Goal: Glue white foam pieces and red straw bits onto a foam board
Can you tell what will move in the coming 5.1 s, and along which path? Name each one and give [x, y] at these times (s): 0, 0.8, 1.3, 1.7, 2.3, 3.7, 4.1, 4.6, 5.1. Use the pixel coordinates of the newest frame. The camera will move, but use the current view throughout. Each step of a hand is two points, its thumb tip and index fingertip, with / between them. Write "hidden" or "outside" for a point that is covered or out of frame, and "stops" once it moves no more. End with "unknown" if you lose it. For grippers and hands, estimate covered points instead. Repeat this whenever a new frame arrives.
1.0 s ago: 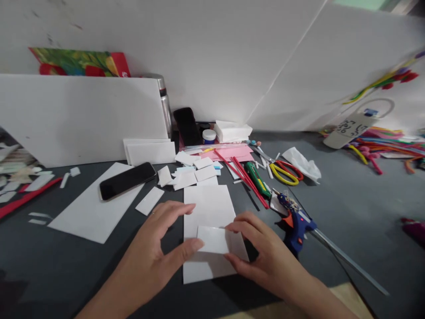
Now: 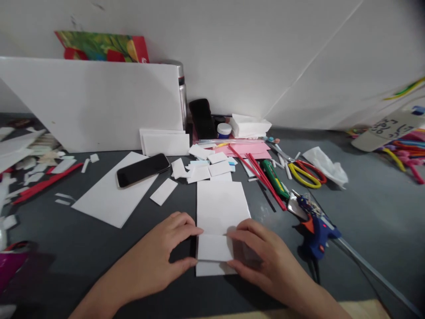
left hand: [193, 256]/[206, 234] [194, 245]/[209, 235] [194, 243]/[209, 234] [192, 241]/[208, 234] [193, 249]/[207, 234] [193, 250]/[206, 234] [192, 248]/[206, 235] [192, 250]/[206, 237] [195, 254]/[207, 231]

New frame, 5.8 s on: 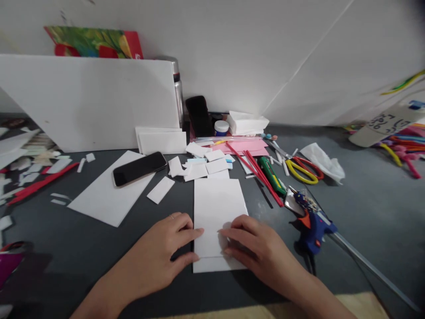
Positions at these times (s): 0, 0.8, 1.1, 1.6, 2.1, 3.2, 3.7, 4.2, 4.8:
plain white foam rectangle: [211, 245] [208, 245] [207, 245] [207, 245] [210, 246] [209, 239] [207, 237] [209, 236] [205, 238]
left hand: [195, 252]/[209, 232] [186, 240]/[203, 217] [189, 242]/[205, 218] [189, 242]/[205, 221] [196, 265]/[205, 213] [210, 292]/[219, 225] [210, 303]/[216, 226] [214, 315]/[218, 233] [200, 161]/[193, 164]
right hand: [230, 246]/[219, 234] [230, 251]/[217, 245] [223, 255]/[211, 249] [224, 255]/[213, 251] [230, 273]/[220, 228] [220, 288]/[208, 226] [220, 297]/[208, 228] [219, 306]/[210, 231] [232, 236]/[222, 236]

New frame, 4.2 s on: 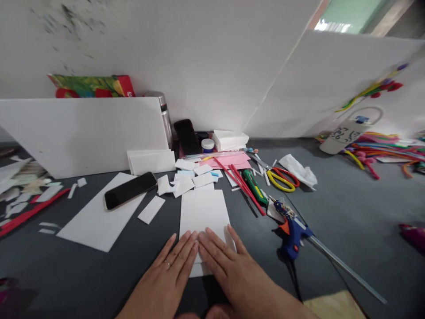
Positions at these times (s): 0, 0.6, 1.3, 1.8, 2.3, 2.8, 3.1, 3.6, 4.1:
white foam rectangle with black markings: [183, 185] [183, 185] [190, 187] [180, 217] [189, 219] [278, 272] [277, 272] [221, 259] [204, 261]
blue hot glue gun: [294, 230] [294, 230] [295, 227] [303, 220] [306, 208] [295, 237] [321, 229] [279, 185] [260, 173]
stained white foam scrap: [274, 210] [274, 210] [274, 210] [274, 210] [276, 197] [273, 213] [271, 224] stops
left hand: outside/[204, 248] [187, 180]/[181, 183] [200, 191]/[192, 181] [192, 210]/[185, 217] [196, 213]/[203, 218] [276, 264]/[278, 250] [275, 264]/[275, 252] [201, 262]/[232, 246] [190, 261]/[219, 242]
right hand: outside/[197, 247] [214, 249]/[206, 251] [284, 232]/[302, 254] [288, 229]/[297, 232] [296, 222]/[291, 222] [281, 243]/[282, 250] [300, 234]/[304, 247] [263, 193]/[266, 194] [247, 178]/[252, 179]

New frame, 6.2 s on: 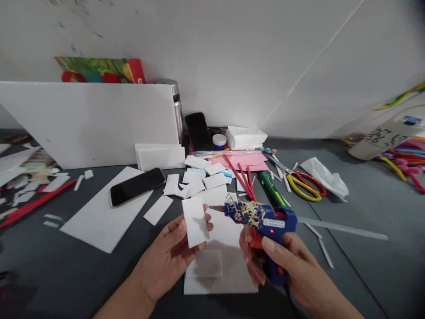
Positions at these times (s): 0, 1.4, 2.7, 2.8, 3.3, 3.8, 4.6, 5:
white foam rectangle with black markings: [195, 221] [202, 228] [194, 219] [196, 222] [205, 232] [206, 227] [207, 233] [207, 234]
blue hot glue gun: [268, 222] [262, 236] [267, 222] [266, 222] [263, 231] [279, 223] [266, 238] [268, 238]
left hand: [188, 221]/[197, 209] [197, 226]/[205, 225] [188, 212]/[212, 221] [191, 213]/[216, 223] [201, 221]/[219, 226] [196, 220]/[215, 220] [202, 224]/[216, 232] [203, 226]/[216, 233]
right hand: [258, 237]/[248, 247] [247, 248]/[247, 273] [253, 232]/[244, 248] [252, 233]/[244, 252] [250, 240]/[247, 265] [261, 236]/[254, 248] [251, 249]/[250, 277] [251, 250]/[251, 278]

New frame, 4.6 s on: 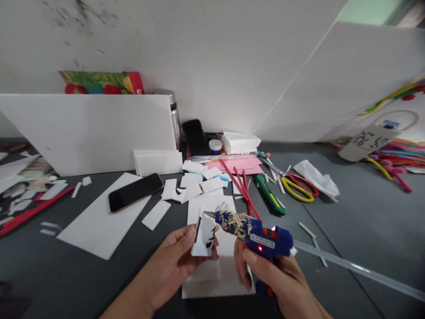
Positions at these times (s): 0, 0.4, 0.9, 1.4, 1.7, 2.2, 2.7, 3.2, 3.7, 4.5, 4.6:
white foam rectangle with black markings: [204, 234] [204, 236] [202, 231] [201, 229] [199, 227] [195, 223] [193, 219] [197, 228] [204, 235] [201, 232] [201, 232]
blue hot glue gun: [260, 237] [262, 237] [258, 239] [254, 243] [251, 247] [247, 250] [245, 253] [263, 242] [267, 239] [262, 240] [263, 240]
left hand: [198, 226]/[212, 234] [200, 228]/[213, 234] [198, 226]/[209, 230] [194, 224]/[203, 225] [192, 222]/[203, 223] [189, 217]/[203, 215] [191, 218]/[196, 212] [188, 220]/[200, 222] [200, 232]/[212, 228] [194, 229]/[206, 227] [193, 228]/[206, 226]
right hand: [245, 248]/[246, 276] [246, 249]/[247, 277] [243, 254]/[243, 278] [241, 261]/[246, 289] [240, 263]/[243, 287] [235, 271]/[235, 285] [233, 275]/[233, 287] [249, 257]/[239, 270] [251, 253]/[250, 276] [247, 255]/[251, 284] [247, 254]/[250, 281]

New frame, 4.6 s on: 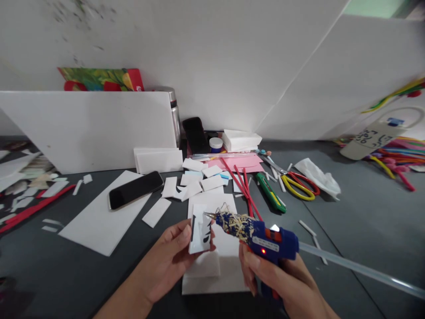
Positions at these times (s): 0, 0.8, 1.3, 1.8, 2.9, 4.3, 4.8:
white foam rectangle with black markings: [201, 229] [201, 232] [198, 228] [195, 223] [185, 210] [190, 220] [195, 222]
blue hot glue gun: [263, 237] [263, 239] [258, 243] [253, 249] [245, 252] [317, 257] [327, 255]
left hand: [193, 225]/[206, 224] [196, 227]/[209, 228] [193, 224]/[204, 223] [188, 220]/[198, 214] [178, 209]/[190, 200] [184, 219]/[190, 207] [187, 220]/[197, 214]
right hand: [247, 251]/[250, 278] [246, 251]/[251, 282] [241, 258]/[249, 289] [241, 270]/[240, 280] [236, 273]/[241, 288] [318, 269]/[325, 294] [317, 265]/[339, 295]

